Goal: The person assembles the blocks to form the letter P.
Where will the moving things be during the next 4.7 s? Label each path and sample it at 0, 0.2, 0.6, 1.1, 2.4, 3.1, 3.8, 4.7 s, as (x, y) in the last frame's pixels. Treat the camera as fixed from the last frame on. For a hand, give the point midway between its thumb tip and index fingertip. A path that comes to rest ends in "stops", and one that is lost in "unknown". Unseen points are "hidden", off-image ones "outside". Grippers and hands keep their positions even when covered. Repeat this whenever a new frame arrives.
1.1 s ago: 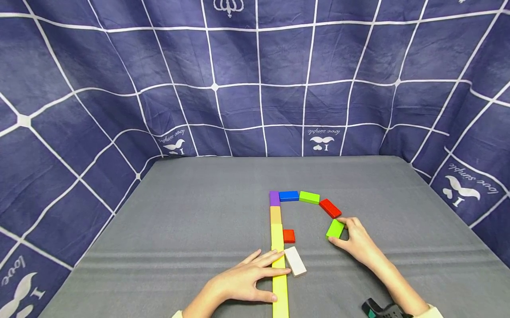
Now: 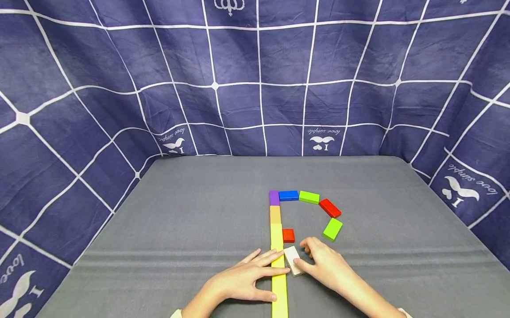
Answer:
white rectangular block: (294, 261) (294, 258) (305, 258) (308, 240) (307, 235) stops
right hand: (295, 258) (288, 261) (303, 263) (307, 246) (334, 236) (329, 232) (307, 239) (335, 218)

